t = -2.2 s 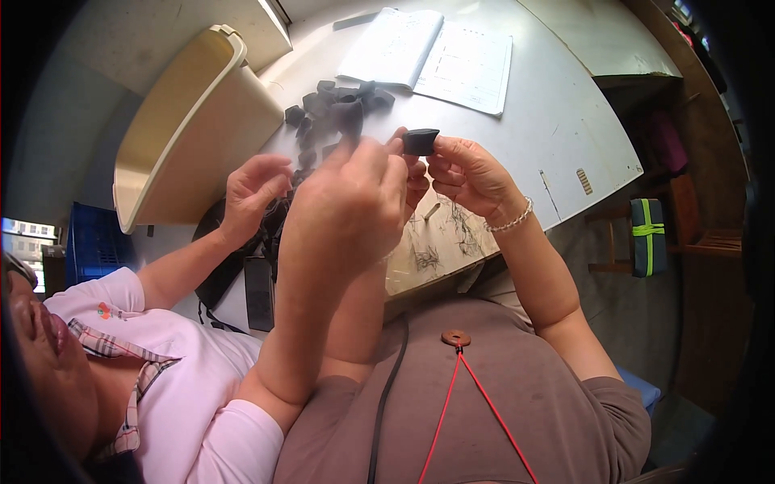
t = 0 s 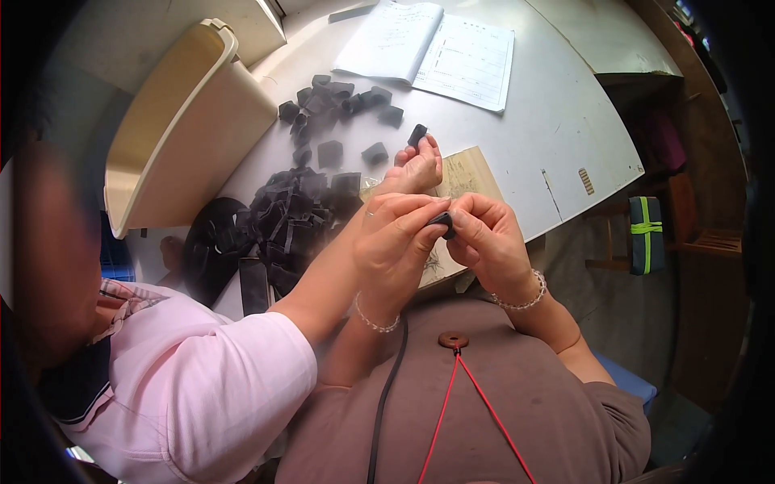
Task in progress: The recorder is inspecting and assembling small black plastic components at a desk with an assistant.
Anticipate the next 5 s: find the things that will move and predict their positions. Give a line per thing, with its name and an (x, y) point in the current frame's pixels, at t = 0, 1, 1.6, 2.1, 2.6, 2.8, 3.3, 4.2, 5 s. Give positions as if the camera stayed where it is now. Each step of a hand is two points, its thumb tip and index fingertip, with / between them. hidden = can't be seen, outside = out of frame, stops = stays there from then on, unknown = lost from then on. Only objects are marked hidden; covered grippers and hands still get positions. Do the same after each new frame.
small black component: (444, 224) (363, 118) (371, 113) (380, 122) (389, 137) (394, 144) hidden hidden hidden
left hand: (446, 226)/(441, 202) (354, 119)/(347, 104) (369, 120)/(361, 111) (371, 126)/(369, 111) (359, 140)/(398, 116) (429, 196)/(444, 182) (443, 216)/(430, 208) (417, 219)/(436, 206) (414, 206)/(438, 208)
right hand: (455, 211)/(452, 226) (378, 107)/(377, 114) (378, 106)/(379, 107) (391, 114)/(395, 119) (423, 133)/(423, 135) (425, 139)/(417, 131) (439, 145)/(413, 141) (436, 163)/(418, 160) (436, 166)/(420, 162)

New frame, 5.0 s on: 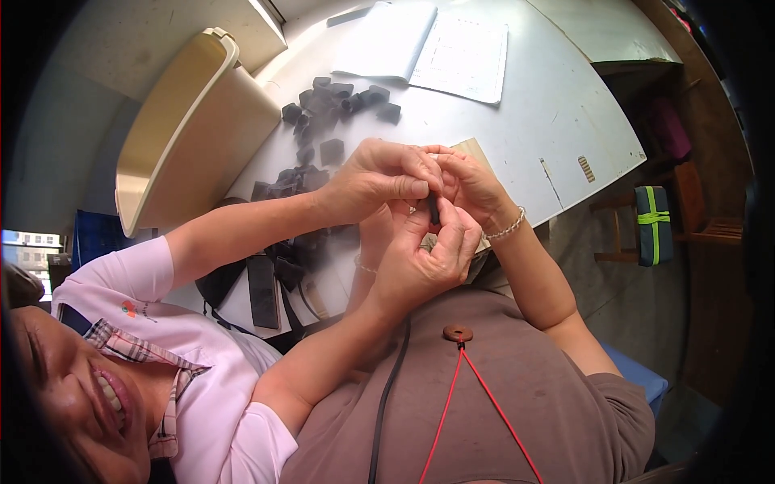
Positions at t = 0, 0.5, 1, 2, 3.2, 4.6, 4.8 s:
small black component: hidden hidden hidden (410, 160) (445, 201) (437, 197) (451, 226)
left hand: (412, 195)/(434, 196) (414, 194)/(433, 197) (425, 195)/(429, 190) (394, 179)/(415, 167) (424, 207)/(426, 188) (441, 205)/(442, 179) (455, 231)/(446, 204)
right hand: (433, 157)/(418, 154) (434, 158)/(420, 155) (434, 159)/(419, 155) (431, 155)/(420, 151) (461, 193)/(460, 189) (472, 198)/(469, 170) (461, 232)/(470, 205)

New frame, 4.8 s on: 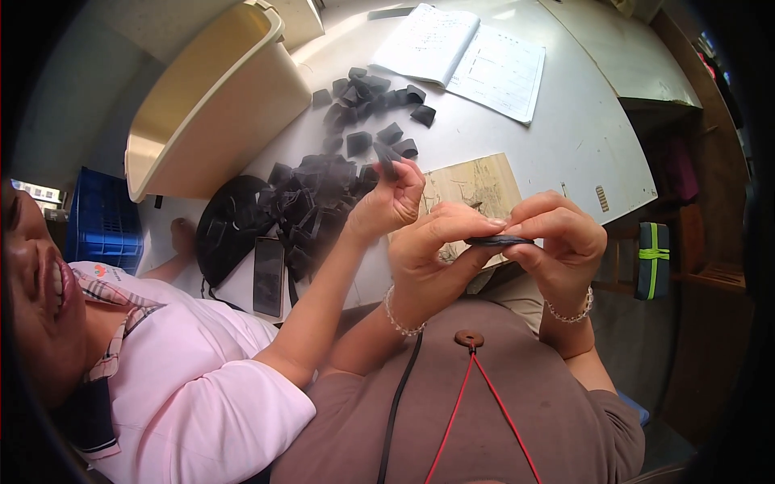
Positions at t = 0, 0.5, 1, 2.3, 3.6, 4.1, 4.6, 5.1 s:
small black component: (496, 241) (504, 161) (476, 133) (361, 56) hidden hidden hidden hidden
small black component: hidden (399, 174) (411, 179) (400, 228) (478, 198) (480, 190) (476, 206) (469, 211)
left hand: (497, 245)/(496, 220) (416, 184)/(378, 149) (409, 183)/(404, 171) (401, 233)/(400, 215) (484, 216)/(471, 155) (457, 191)/(459, 157) (472, 220)/(469, 195) (474, 219)/(471, 194)
right hand: (506, 248)/(519, 224) (507, 163)/(511, 154) (484, 132)/(482, 129) (366, 56)/(367, 55) (535, 189)/(510, 193) (500, 183)/(487, 197) (493, 199)/(485, 213) (488, 198)/(483, 214)

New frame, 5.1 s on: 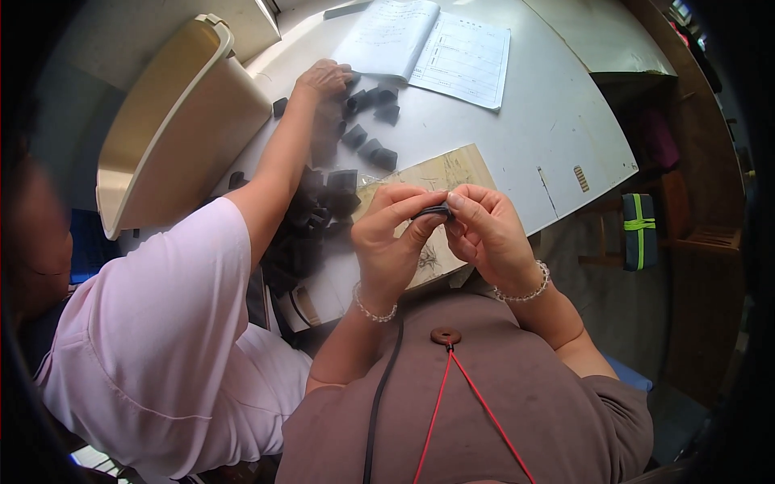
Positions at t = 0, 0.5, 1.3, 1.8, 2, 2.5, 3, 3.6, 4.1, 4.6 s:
small black component: (436, 212) (439, 219) (447, 206) (452, 207) (450, 216) (449, 215) (448, 213) (458, 219) (462, 206) (402, 127)
left hand: (442, 220)/(437, 194) (443, 223)/(441, 201) (455, 214)/(446, 191) (464, 215)/(455, 191) (461, 220)/(453, 198) (458, 223)/(452, 202) (452, 215)/(452, 200) (457, 216)/(456, 193) (463, 212)/(458, 183) (384, 130)/(388, 114)
right hand: (455, 196)/(452, 213) (457, 201)/(451, 218) (463, 199)/(451, 213) (464, 202)/(448, 216) (459, 208)/(447, 221) (456, 212)/(448, 224) (454, 214)/(447, 226) (470, 227)/(464, 191) (467, 210)/(468, 199) (409, 129)/(413, 130)

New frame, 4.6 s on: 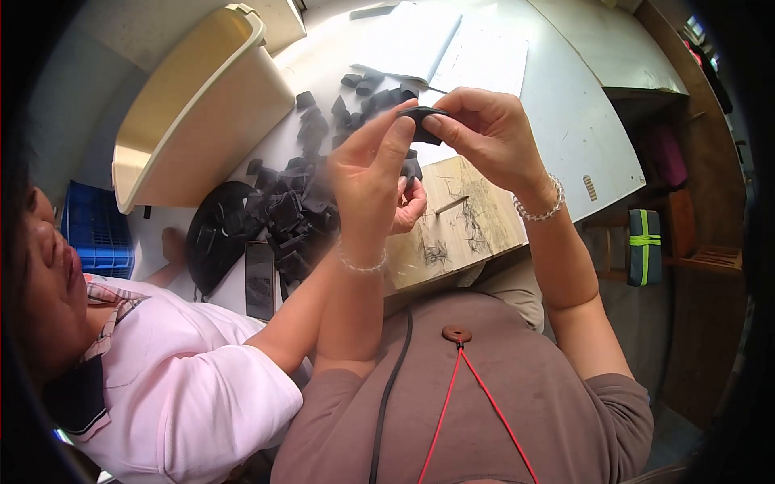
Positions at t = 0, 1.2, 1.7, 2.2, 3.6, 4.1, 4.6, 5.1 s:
small black component: (423, 122) (350, 104) (351, 102) (367, 105) hidden (459, 123) (476, 129) (476, 129)
left hand: (406, 123)/(409, 110) (357, 113)/(352, 102) (354, 111)/(355, 102) (356, 102)/(353, 95) (460, 215)/(463, 208) (448, 188)/(452, 183) (443, 196)/(460, 194) (443, 199)/(455, 195)
right hand: (429, 125)/(432, 126) (390, 126)/(365, 101) (391, 125)/(362, 99) (407, 110)/(395, 85) (417, 115)/(412, 111) (467, 118)/(466, 123) (486, 132)/(495, 128) (495, 162)/(491, 158)

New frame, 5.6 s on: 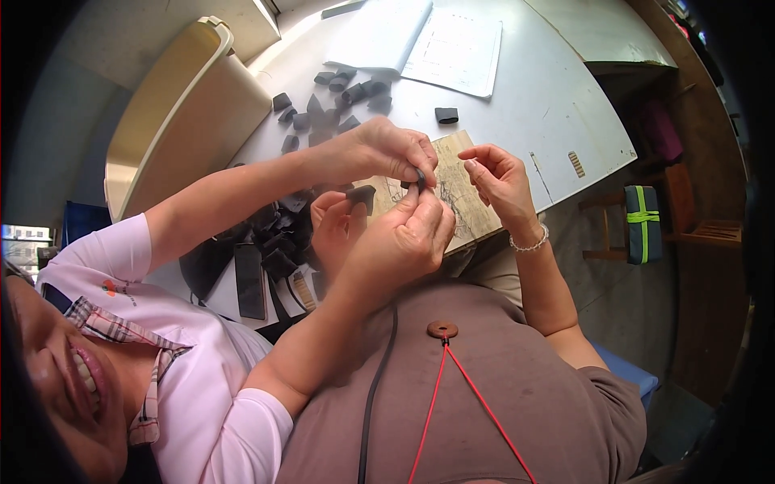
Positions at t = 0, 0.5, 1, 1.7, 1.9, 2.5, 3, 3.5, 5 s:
small black component: (361, 197) hidden hidden hidden hidden hidden (430, 238) (434, 233) (418, 196)
left hand: (412, 213)/(421, 203) (406, 201)/(419, 205) (411, 204)/(429, 186) (409, 187)/(420, 190) (410, 189)/(419, 190) (393, 201)/(399, 197) (355, 211)/(369, 215) (416, 213)/(431, 221) (434, 202)/(429, 179)
right hand: (469, 162)/(462, 160) (464, 180)/(457, 177) (452, 201)/(446, 201) (447, 237)/(441, 232) (447, 238)/(444, 235) (443, 237)/(441, 236) (459, 226)/(456, 227) (453, 224)/(443, 226) (442, 193)/(438, 211)

